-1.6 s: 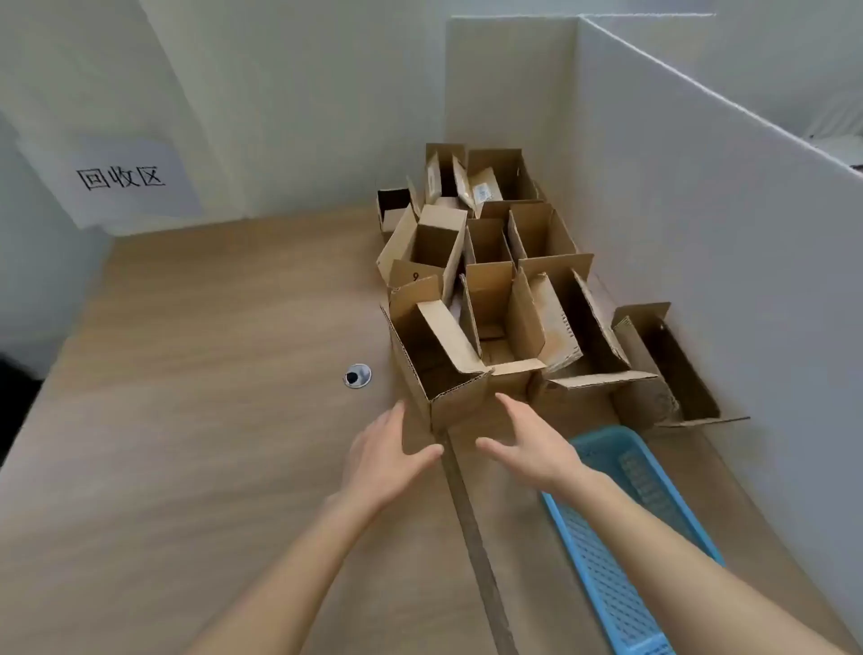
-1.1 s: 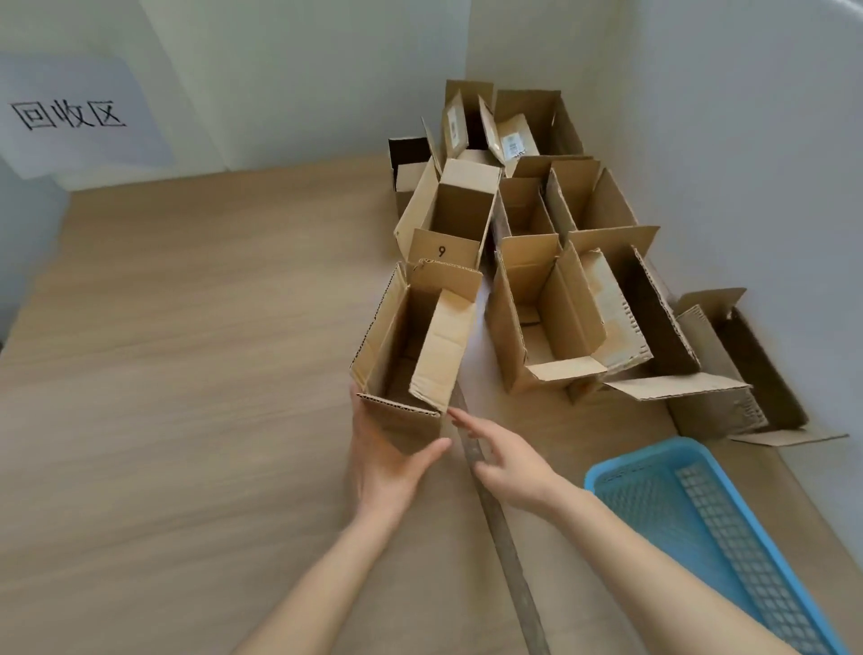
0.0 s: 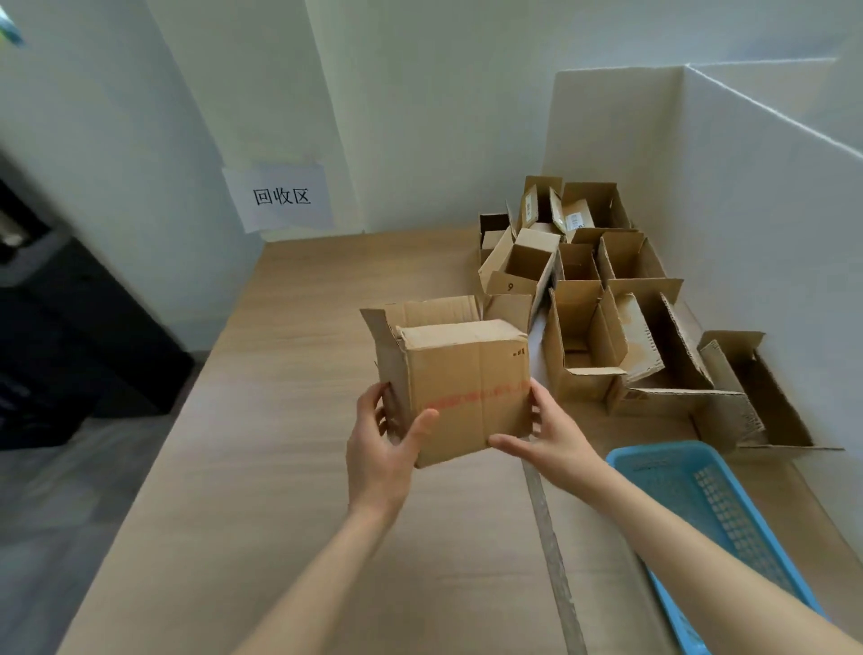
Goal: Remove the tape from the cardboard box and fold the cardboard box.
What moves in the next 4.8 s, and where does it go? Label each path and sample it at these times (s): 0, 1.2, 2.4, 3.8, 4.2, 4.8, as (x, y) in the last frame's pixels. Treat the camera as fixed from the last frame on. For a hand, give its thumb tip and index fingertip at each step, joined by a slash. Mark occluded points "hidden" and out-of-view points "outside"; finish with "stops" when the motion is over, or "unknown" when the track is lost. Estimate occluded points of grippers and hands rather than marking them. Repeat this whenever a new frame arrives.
small brown cardboard box with shipping label: (456, 382) (468, 550) (479, 563) (486, 594) (479, 585) (463, 587)
left hand: (436, 410)/(394, 378) (488, 574)/(465, 485) (515, 600)/(481, 504) (499, 637)/(515, 554) (476, 617)/(502, 557) (500, 637)/(498, 540)
right hand: (489, 439)/(510, 377) (495, 507)/(491, 498) (551, 582)/(556, 594) (549, 620)/(532, 572) (574, 534)/(579, 545) (541, 586)/(542, 588)

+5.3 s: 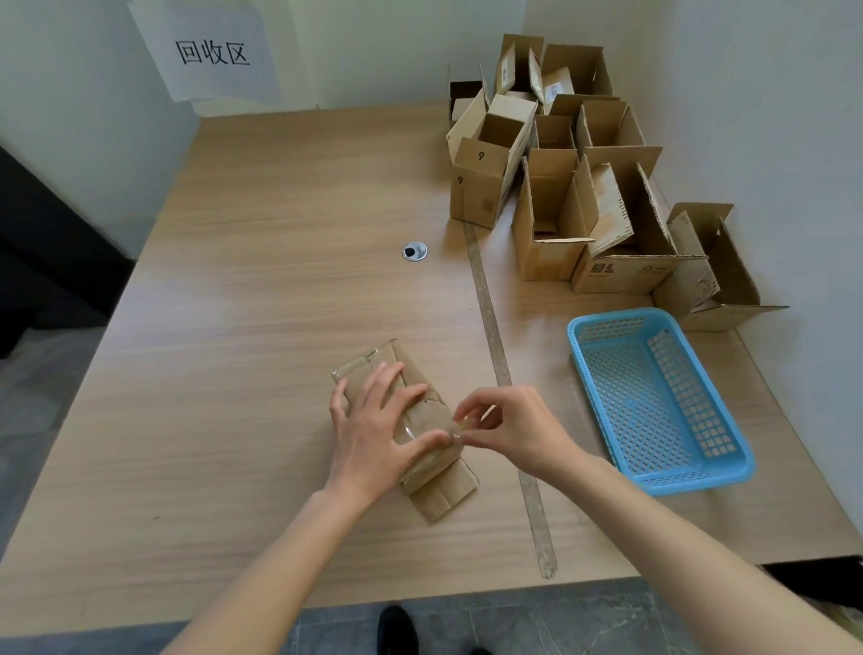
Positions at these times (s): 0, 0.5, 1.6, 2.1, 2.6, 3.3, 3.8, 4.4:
left hand: (444, 427)/(426, 389) (425, 388)/(420, 371) (434, 397)/(423, 371) (437, 400)/(425, 374) stops
right hand: (459, 442)/(460, 423) (462, 454)/(472, 423) (453, 438)/(470, 420) (469, 424)/(475, 424) (467, 457)/(461, 454) (449, 446)/(464, 436) (446, 446)/(464, 436) (454, 440)/(464, 433)

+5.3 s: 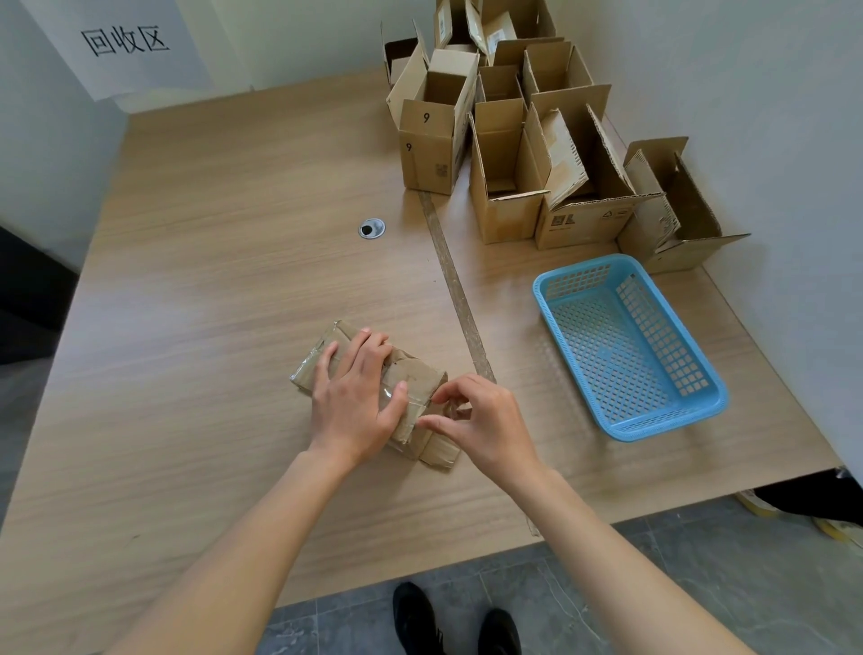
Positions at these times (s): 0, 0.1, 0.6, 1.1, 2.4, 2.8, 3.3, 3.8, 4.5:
small brown cardboard box with shipping label: (376, 393) (376, 394) (375, 394) (375, 395) (381, 401) (380, 402) (383, 414) (375, 402) (388, 410)
strip of clear packing tape: (411, 397) (411, 397) (411, 397) (411, 397) (411, 397) (411, 397) (403, 409) (368, 372) (380, 337)
left hand: (400, 382)/(388, 352) (401, 381)/(388, 351) (399, 382)/(389, 352) (400, 381)/(387, 350) (400, 392)/(391, 355) (402, 390)/(392, 354) (402, 401)/(401, 366) (408, 410)/(344, 358) (421, 416)/(366, 339)
right hand: (417, 421)/(438, 402) (420, 419)/(437, 403) (425, 419)/(428, 418) (436, 409)/(439, 409) (445, 370)/(457, 365) (424, 444)/(435, 419) (421, 416)/(423, 412) (403, 380)/(408, 373) (400, 374)/(385, 349)

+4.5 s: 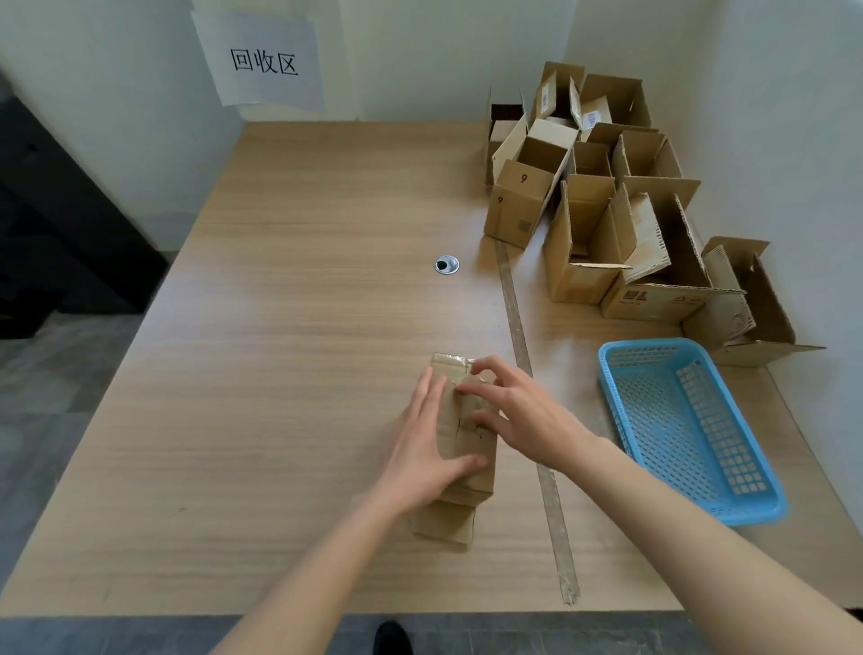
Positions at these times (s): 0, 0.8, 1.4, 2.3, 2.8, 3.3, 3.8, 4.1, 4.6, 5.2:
small brown cardboard box with shipping label: (456, 446) (445, 432) (443, 437) (433, 437) (433, 438) (433, 439) (434, 443) (435, 439) stops
strip of clear packing tape: (460, 374) (491, 395) (529, 428) (490, 420) (488, 422) (488, 423) (491, 427) (492, 422) (493, 424) (509, 435)
left hand: (488, 459)/(445, 373) (473, 474)/(469, 389) (438, 476)/(465, 397) (434, 476)/(457, 397) (433, 477)/(456, 398) (430, 479)/(457, 400) (426, 480)/(461, 402) (426, 476)/(460, 399) (424, 475)/(460, 400) (424, 469)/(462, 395)
right hand: (474, 414)/(462, 387) (506, 425)/(491, 413) (551, 443)/(544, 411) (492, 472)/(487, 467) (487, 466)/(495, 464) (486, 468)/(493, 468) (482, 477)/(489, 471) (491, 463)/(496, 464) (485, 471)/(497, 471) (508, 433)/(520, 428)

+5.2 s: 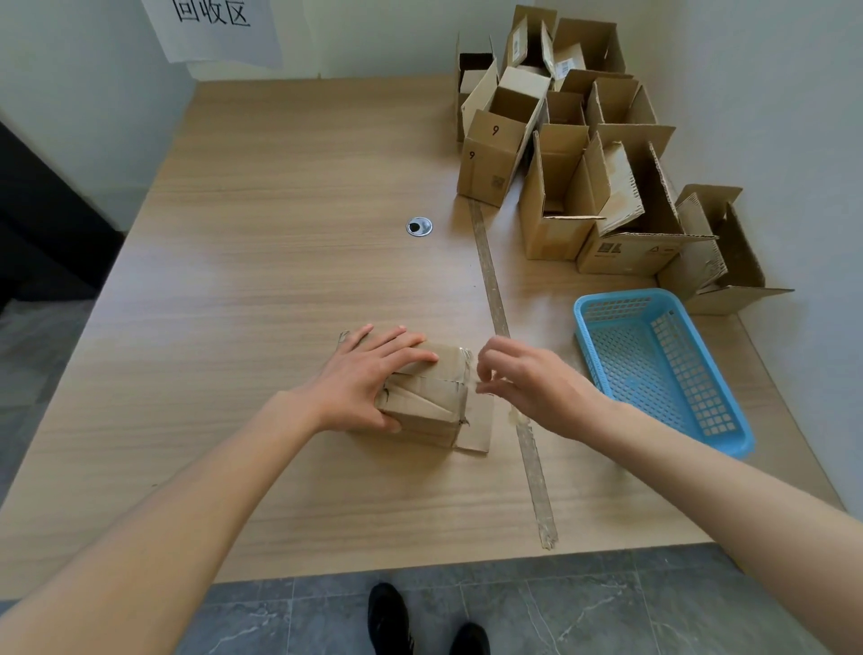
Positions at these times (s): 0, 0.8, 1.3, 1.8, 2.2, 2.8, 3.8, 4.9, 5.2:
small brown cardboard box with shipping label: (411, 394) (410, 399) (404, 417) (431, 398) (463, 392) (465, 392) (469, 383) (459, 302) (448, 369)
strip of clear packing tape: (480, 386) (482, 377) (490, 385) (616, 342) (638, 407) (647, 419) (663, 420) stops
left hand: (399, 428)/(434, 352) (451, 425)/(450, 351) (465, 426)/(439, 387) (502, 395)/(468, 369) (533, 389)/(495, 364) (533, 387)/(495, 365) (475, 372)/(401, 293) (371, 325)/(387, 268) (356, 437)/(383, 397)
right hand: (480, 386)/(492, 379) (496, 355)/(481, 361) (505, 362)/(499, 362) (643, 337)/(634, 327) (663, 406)/(645, 393) (654, 409)/(638, 401) (514, 329)/(525, 318) (554, 327)/(529, 262) (540, 424)/(475, 392)

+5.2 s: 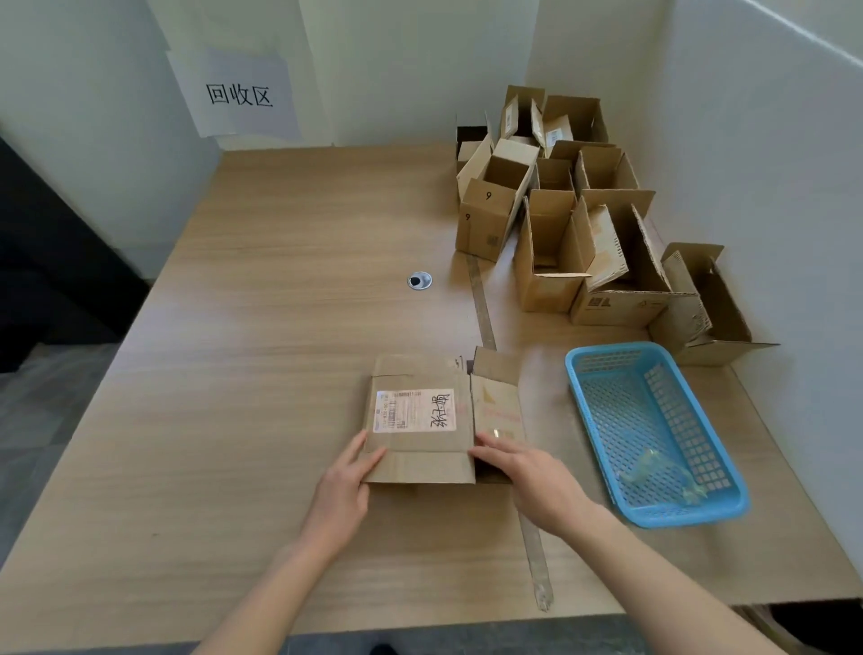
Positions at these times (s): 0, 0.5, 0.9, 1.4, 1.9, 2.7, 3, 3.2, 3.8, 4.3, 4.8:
small brown cardboard box with shipping label: (442, 420) (442, 428) (439, 427) (442, 424) (444, 449) (128, 359) outside outside outside (75, 148) (238, 157)
left hand: (352, 488)/(380, 447) (412, 437)/(398, 421) (434, 429)/(423, 391) (429, 425)/(424, 384) (423, 456)/(391, 425) (92, 382)/(44, 304) outside outside outside (46, 157)/(52, 111) (216, 159)/(219, 135)
right hand: (532, 477)/(469, 443) (455, 438)/(459, 413) (443, 424)/(451, 385) (452, 411)/(452, 376) (482, 460)/(495, 423) (159, 376)/(180, 286) outside outside (12, 189)/(33, 124) (89, 157)/(120, 109) (250, 165)/(276, 139)

